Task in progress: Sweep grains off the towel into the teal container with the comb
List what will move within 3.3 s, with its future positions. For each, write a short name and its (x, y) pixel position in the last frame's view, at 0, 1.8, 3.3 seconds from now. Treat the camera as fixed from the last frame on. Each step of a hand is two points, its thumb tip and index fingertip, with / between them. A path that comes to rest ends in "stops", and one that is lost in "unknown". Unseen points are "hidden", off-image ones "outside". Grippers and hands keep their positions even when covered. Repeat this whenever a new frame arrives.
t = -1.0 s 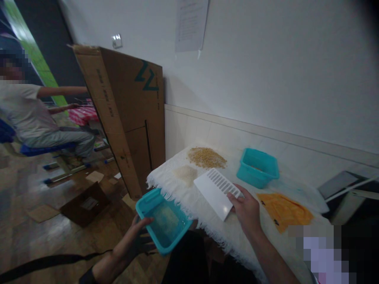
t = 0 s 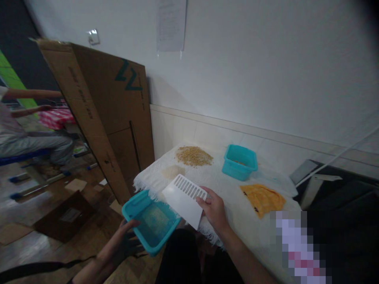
white slotted plastic comb: (186, 200) (182, 186) (195, 172)
right hand: (195, 197)/(197, 189) (191, 184)/(195, 175) (203, 178)/(202, 179)

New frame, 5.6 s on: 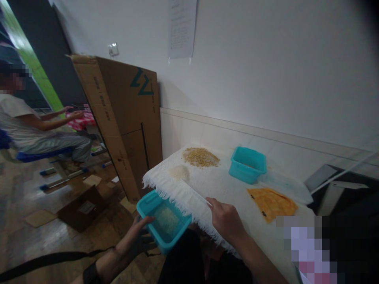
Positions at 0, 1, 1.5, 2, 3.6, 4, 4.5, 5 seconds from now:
white slotted plastic comb: (197, 194) (189, 198) (180, 190) (171, 203) (186, 190) (187, 196) (183, 196) (187, 204)
right hand: (213, 204)/(206, 200) (203, 203)/(196, 201) (195, 198)/(190, 197) (190, 209)/(183, 207) (200, 196)/(195, 196) (200, 200)/(191, 198) (201, 201)/(190, 198) (207, 215)/(197, 210)

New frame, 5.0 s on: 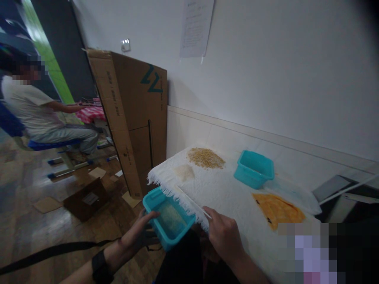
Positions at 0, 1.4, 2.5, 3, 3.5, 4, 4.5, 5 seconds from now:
white slotted plastic comb: (194, 203) (195, 181) (189, 183) (184, 199) (180, 204) (200, 180) (195, 186) (187, 197)
right hand: (214, 216)/(204, 210) (208, 186)/(204, 187) (202, 189)/(197, 188) (204, 205)/(194, 201) (203, 212)/(191, 206) (213, 190)/(210, 190) (208, 198)/(203, 196) (205, 211)/(196, 205)

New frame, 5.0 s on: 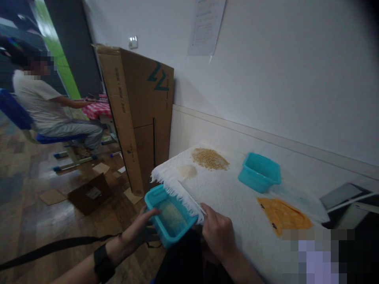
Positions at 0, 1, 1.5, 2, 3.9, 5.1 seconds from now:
white slotted plastic comb: (191, 198) (192, 184) (183, 196) (200, 178) (186, 205) (196, 180)
right hand: (210, 213)/(201, 206) (205, 193)/(200, 192) (200, 205)/(192, 202) (213, 186)/(209, 187) (211, 223)/(197, 214) (207, 187)/(204, 186)

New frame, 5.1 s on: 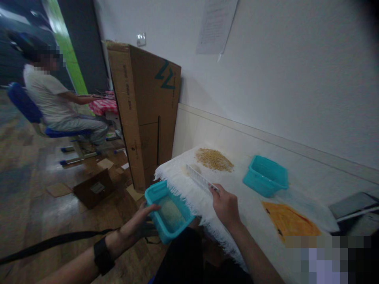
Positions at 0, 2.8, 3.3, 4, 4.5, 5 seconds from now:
teal plastic container: (169, 211) hidden hidden (162, 204) stops
white slotted plastic comb: (201, 180) (188, 207) (184, 200) (175, 197) (175, 186) (213, 174)
right hand: (212, 188)/(209, 187) (211, 222)/(199, 214) (204, 213)/(193, 206) (197, 207)/(186, 200) (192, 194)/(183, 189) (222, 183)/(220, 182)

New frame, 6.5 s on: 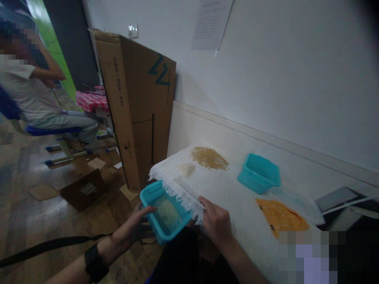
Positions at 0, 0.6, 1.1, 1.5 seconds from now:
white slotted plastic comb: (189, 192) (188, 210) (193, 198) (180, 212)
right hand: (210, 208)/(200, 200) (211, 232)/(198, 220) (211, 212)/(203, 205) (205, 233)/(191, 220)

